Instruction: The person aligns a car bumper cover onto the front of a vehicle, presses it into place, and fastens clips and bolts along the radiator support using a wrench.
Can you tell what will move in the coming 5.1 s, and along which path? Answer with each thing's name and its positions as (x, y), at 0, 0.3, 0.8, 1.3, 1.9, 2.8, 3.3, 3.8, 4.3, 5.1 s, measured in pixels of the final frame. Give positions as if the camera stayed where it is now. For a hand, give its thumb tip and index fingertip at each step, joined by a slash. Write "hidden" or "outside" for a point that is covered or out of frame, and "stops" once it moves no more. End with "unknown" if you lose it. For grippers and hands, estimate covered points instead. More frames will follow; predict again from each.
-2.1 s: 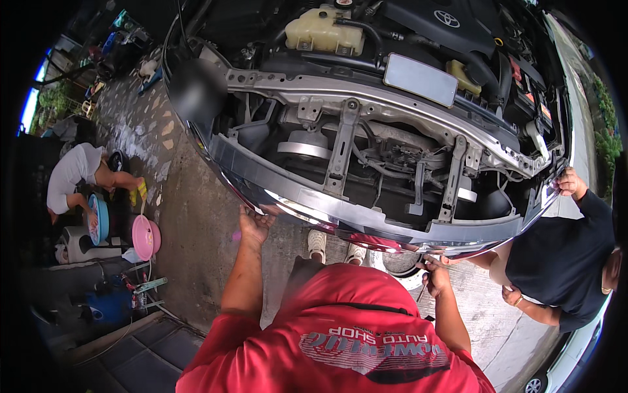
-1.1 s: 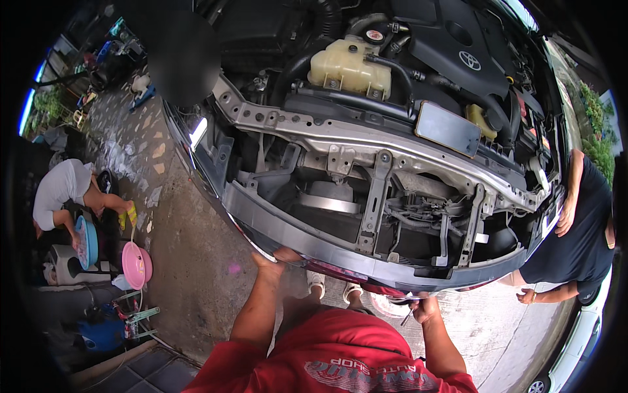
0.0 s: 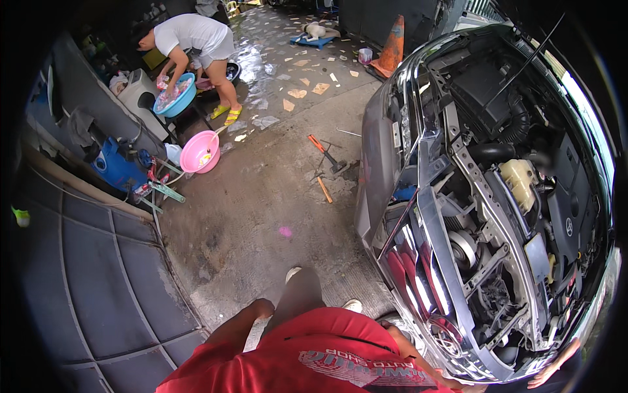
metal socket wrench: (358, 306) (345, 285) (286, 142) (302, 54) (354, 5) (374, 16) (385, 17) (395, 16) (397, 17) (477, 21)
left hand: (267, 314)/(272, 312) (251, 271)/(252, 269) (278, 150)/(280, 155) (300, 60)/(303, 62) (351, 8)/(352, 9) (371, 18)/(377, 19) (383, 17)/(384, 19) (391, 16)/(392, 19) (395, 17)/(399, 21) (466, 15)/(472, 15)
right hand: (372, 329)/(373, 327) (341, 286)/(343, 282) (298, 131)/(297, 128) (356, 70)/(361, 75) (389, 30)/(394, 37) (529, 55)/(531, 54) (536, 62)/(540, 64) (542, 71)/(543, 74) (548, 81)/(548, 83) (478, 18)/(471, 21)

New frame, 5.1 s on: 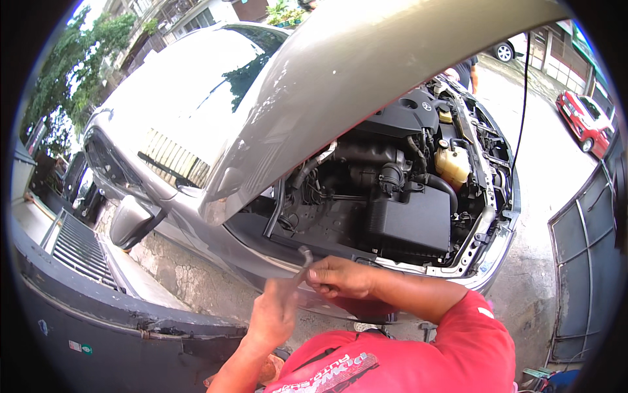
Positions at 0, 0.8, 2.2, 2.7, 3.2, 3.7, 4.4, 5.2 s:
metal socket wrench: (300, 271) (409, 267) (402, 378) (526, 384) (557, 318) (564, 229) (535, 195) (474, 150)
small dark bolts and clips: hidden hidden hidden (512, 382) (545, 322) (553, 232) hidden hidden
left hand: (292, 296)/(286, 285) (275, 158)/(271, 155) (413, 373)/(421, 381) (519, 377)/(520, 382) (547, 315)/(550, 318) (551, 229)/(555, 230) (537, 222)/(534, 222) (481, 164)/(475, 162)
right hand: (307, 268)/(299, 283) (422, 235)/(412, 254) (404, 392)/(404, 380) (520, 389)/(524, 383) (550, 326)/(552, 319) (563, 235)/(560, 229) (537, 202)/(533, 201) (476, 156)/(475, 153)

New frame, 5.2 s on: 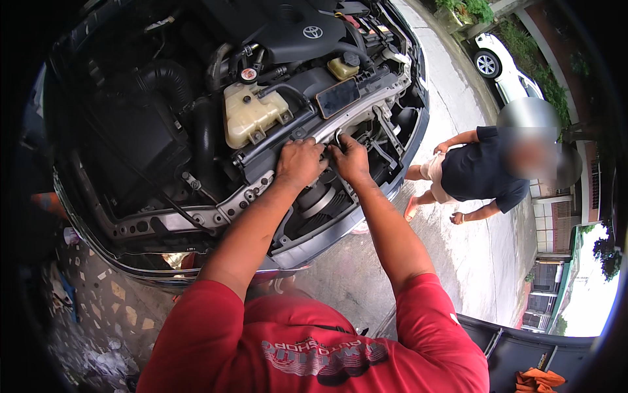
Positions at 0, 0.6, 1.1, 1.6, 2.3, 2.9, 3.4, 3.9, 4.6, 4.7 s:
left hand: (324, 163)/(319, 152) (319, 162)/(316, 148) (320, 159)/(316, 140) (328, 156)/(323, 144) (333, 152)/(323, 146) stops
right hand: (330, 148)/(337, 145) (327, 150)/(333, 146) (328, 150)/(335, 146) (352, 127)/(349, 131) (344, 138)/(339, 130) (351, 132)/(358, 120) (353, 140)/(360, 132) (351, 138)/(367, 140) (349, 139)/(353, 123) (349, 142)/(353, 123)

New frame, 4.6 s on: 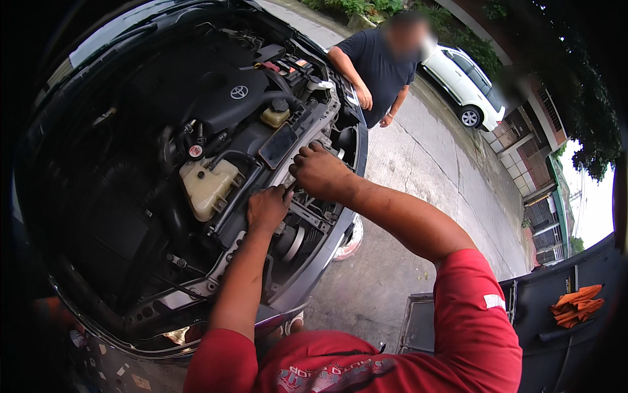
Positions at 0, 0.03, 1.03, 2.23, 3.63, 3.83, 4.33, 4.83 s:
right hand: (297, 180)/(297, 164) (298, 182)/(296, 165) (300, 180)/(308, 172) (288, 177)/(305, 178) (301, 182)/(306, 183) (296, 186)/(299, 179) (303, 185)/(306, 184) (298, 189)/(293, 177)

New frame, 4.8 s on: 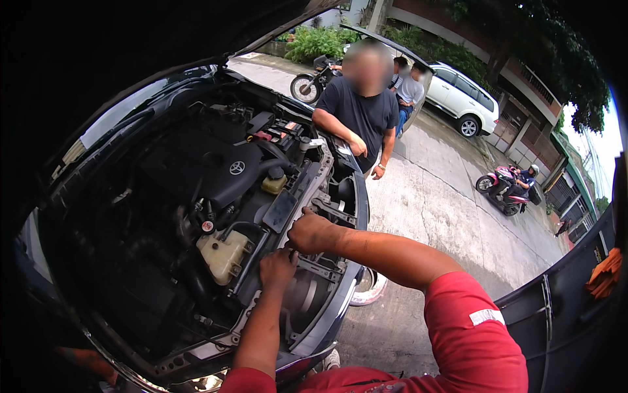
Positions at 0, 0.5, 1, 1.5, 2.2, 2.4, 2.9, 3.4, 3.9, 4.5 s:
right hand: (302, 248)/(296, 238) (300, 243)/(306, 242) (288, 234)/(295, 230) (296, 249)/(299, 239) (298, 250)/(297, 244) (294, 241)/(298, 239) (305, 241)/(306, 237) (290, 233)/(305, 235) (294, 246)/(302, 237) (295, 237)/(307, 235)

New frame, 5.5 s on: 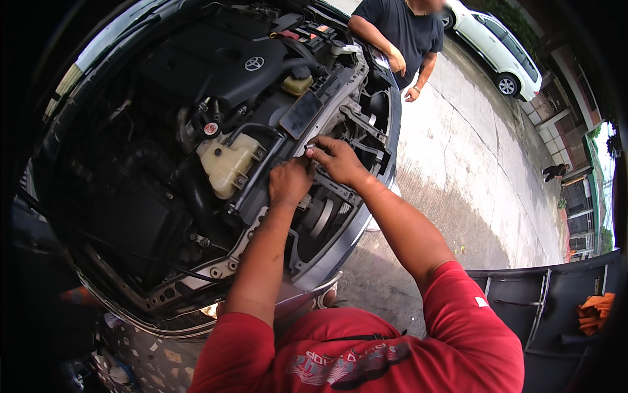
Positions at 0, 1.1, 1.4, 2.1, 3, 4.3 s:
metal socket wrench: (308, 154) (286, 157) (292, 152) (297, 158) (310, 172) (312, 169)
left hand: (313, 164)/(303, 166) (281, 155)/(281, 149) (284, 155)/(285, 150) (285, 156)/(285, 152) (298, 162)/(292, 161) (302, 163)/(297, 164)
right hand: (306, 151)/(311, 149) (303, 170)/(295, 161) (303, 169)/(294, 162) (301, 172)/(305, 154) (313, 179)/(318, 190) (317, 174)/(329, 177)

